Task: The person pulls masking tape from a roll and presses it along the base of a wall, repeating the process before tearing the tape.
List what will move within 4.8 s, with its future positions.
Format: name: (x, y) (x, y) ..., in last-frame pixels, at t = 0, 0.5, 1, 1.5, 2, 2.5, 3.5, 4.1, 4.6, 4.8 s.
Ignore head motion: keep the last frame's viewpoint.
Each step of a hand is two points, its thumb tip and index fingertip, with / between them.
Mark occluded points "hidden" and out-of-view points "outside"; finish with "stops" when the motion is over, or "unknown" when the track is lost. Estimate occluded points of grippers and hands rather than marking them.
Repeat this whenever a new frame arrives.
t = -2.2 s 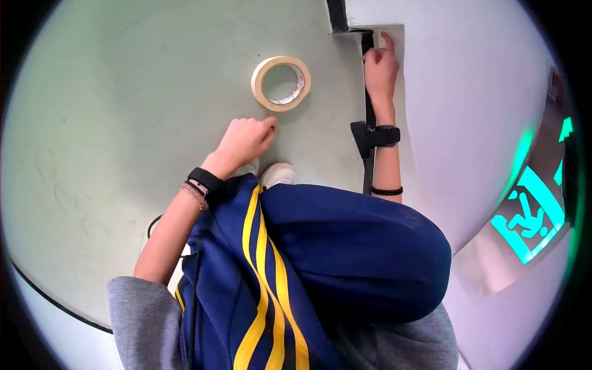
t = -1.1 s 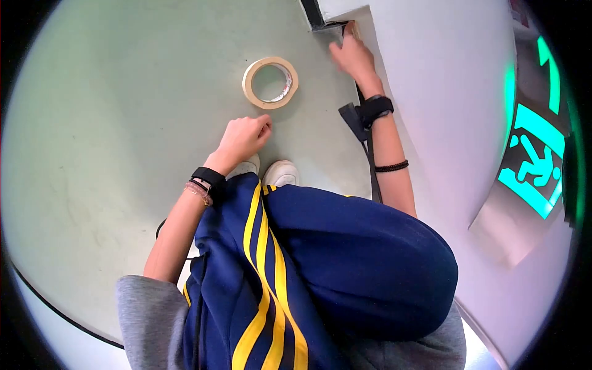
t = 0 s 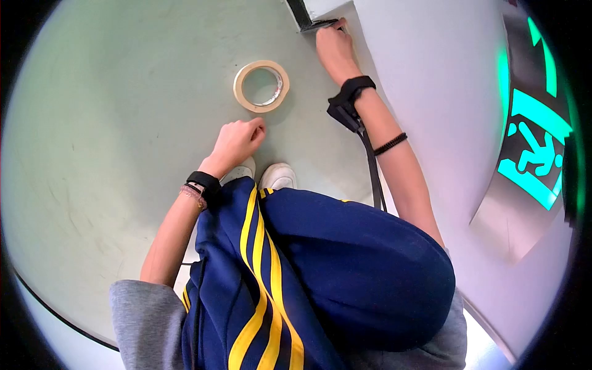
roll of beige masking tape: (261, 86) (261, 86) (261, 86) (261, 86) (285, 119) (280, 128) (258, 122) (279, 118) (292, 102) (289, 104)
left hand: (261, 129)/(260, 129) (252, 118)/(252, 118) (255, 114)/(255, 115) (244, 75)/(252, 61) (304, 32)/(316, 83) (307, 70)/(295, 104) (275, 46)/(284, 58) (275, 80)/(278, 98) (269, 82)/(267, 98) (273, 55)/(273, 70)
right hand: (325, 39)/(337, 16) (318, 45)/(340, 16) (315, 33)/(330, 14) (292, 78)/(269, 55) (344, 96)/(341, 66) (311, 96)/(308, 61) (311, 126)/(282, 81) (315, 126)/(293, 64) (320, 107)/(306, 55) (311, 97)/(299, 60)

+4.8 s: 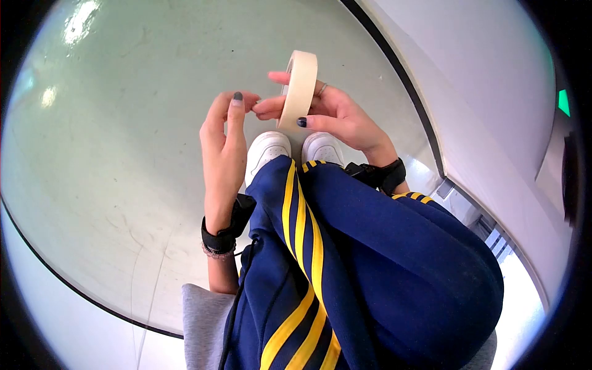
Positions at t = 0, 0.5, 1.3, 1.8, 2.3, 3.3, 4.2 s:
roll of beige masking tape: (298, 91) (281, 112) (310, 141) (313, 149) (326, 140) (315, 141) (342, 17)
left hand: (239, 94)/(252, 98) (235, 98)/(240, 79) (278, 131)/(282, 111) (289, 149)/(286, 141) (301, 157)/(304, 149) (286, 136)/(289, 125) outside
right hand: (303, 124)/(272, 75) (297, 102)/(279, 119) (319, 84)/(314, 119) (310, 91)/(317, 124) (328, 82)/(326, 108) (315, 79)/(312, 114) (366, 19)/(360, 23)

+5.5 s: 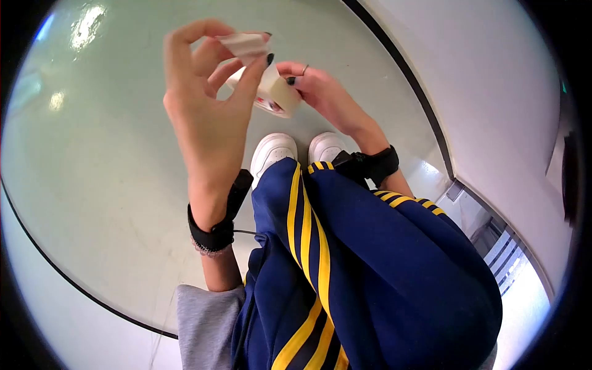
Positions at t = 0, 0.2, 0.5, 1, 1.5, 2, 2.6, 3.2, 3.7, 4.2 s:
roll of beige masking tape: (270, 91) (274, 102) (274, 97) (322, 82) (314, 122) stops
strip of masking tape: (246, 45) (237, 64) (237, 65) (106, 110) (237, 78) (239, 70) (282, 3) outside outside outside
left hand: (260, 49)/(233, 30) (248, 71)/(214, 49) (250, 70)/(218, 48) (99, 116)/(68, 118) (223, 82)/(195, 73) (203, 70)/(205, 68) (256, 16)/(253, 14) (277, 10)/(274, 9) (298, 6)/(296, 7) (302, 4)/(301, 5)
right hand: (295, 67)/(269, 65) (280, 81)/(264, 94) (275, 84)/(270, 109) (329, 78)/(324, 89) (259, 78)/(265, 68) (269, 70)/(266, 69) outside outside outside outside

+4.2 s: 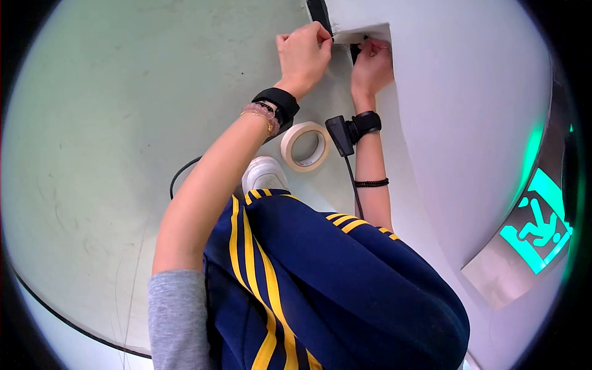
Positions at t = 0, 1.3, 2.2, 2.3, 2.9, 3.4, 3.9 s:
strip of masking tape: (349, 38) (342, 25) (323, 7) (319, 5) (328, 18) (323, 12) (322, 8)
left hand: (328, 37)/(326, 37) (321, 25)/(315, 24) (300, 4)/(283, 12) (298, 5)/(280, 13) (314, 11)/(296, 18) (303, 9)/(284, 17) (304, 10)/(285, 17)
right hand: (369, 39)/(369, 41) (364, 22)/(365, 23) (339, 16)/(351, 4) (349, 21)/(358, 14) (303, 38)/(325, 15) (332, 17)/(339, 14) (335, 5)/(338, 6)

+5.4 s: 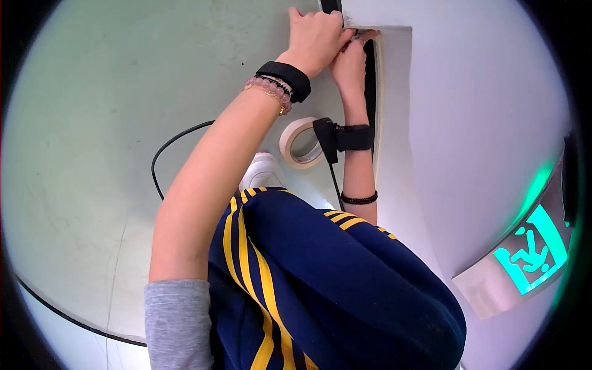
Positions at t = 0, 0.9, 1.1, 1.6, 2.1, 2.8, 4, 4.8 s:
left hand: (353, 29)/(332, 28) (350, 25)/(328, 24) (350, 27)/(327, 25) (351, 28)/(330, 24) (354, 35)/(334, 30) (352, 32)/(332, 28) (341, 21)/(326, 19) (284, 34)/(284, 29)
right hand: (332, 35)/(381, 28) (358, 62)/(372, 42) (361, 43)/(365, 34) (375, 38)/(372, 39) (373, 40)/(368, 45) (371, 43)/(366, 43) (333, 43)/(363, 22) (351, 41)/(352, 30)

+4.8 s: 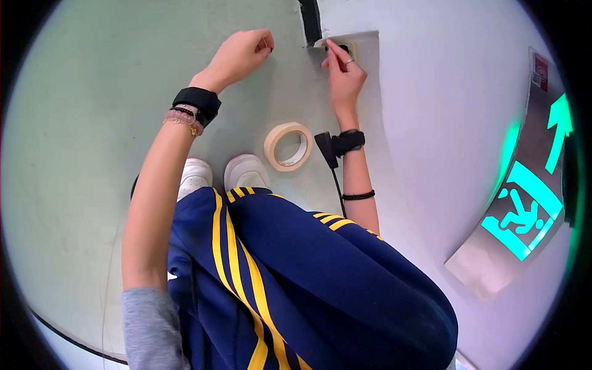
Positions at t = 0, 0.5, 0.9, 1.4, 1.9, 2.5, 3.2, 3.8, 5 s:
roll of beige masking tape: (289, 146) (289, 146) (289, 146) (289, 146) (289, 146) (289, 146) (289, 146) (289, 146) (207, 178)
strip of masking tape: (335, 42) (328, 37) (323, 34) stops
left hand: (267, 46)/(268, 42) (277, 46)/(275, 42) (263, 39)/(262, 35) (256, 39)/(255, 35) (263, 44)/(263, 41) (260, 46)/(260, 42) (257, 46)/(258, 41) (260, 46)/(261, 41) (140, 151)/(171, 151)
right hand: (327, 51)/(327, 42) (324, 41)/(334, 51) (318, 42)/(319, 44) (321, 35)/(314, 39) (319, 38)/(308, 37) (313, 45)/(305, 42) (304, 35)/(331, 28) (307, 37)/(329, 28) (248, 171)/(226, 198)

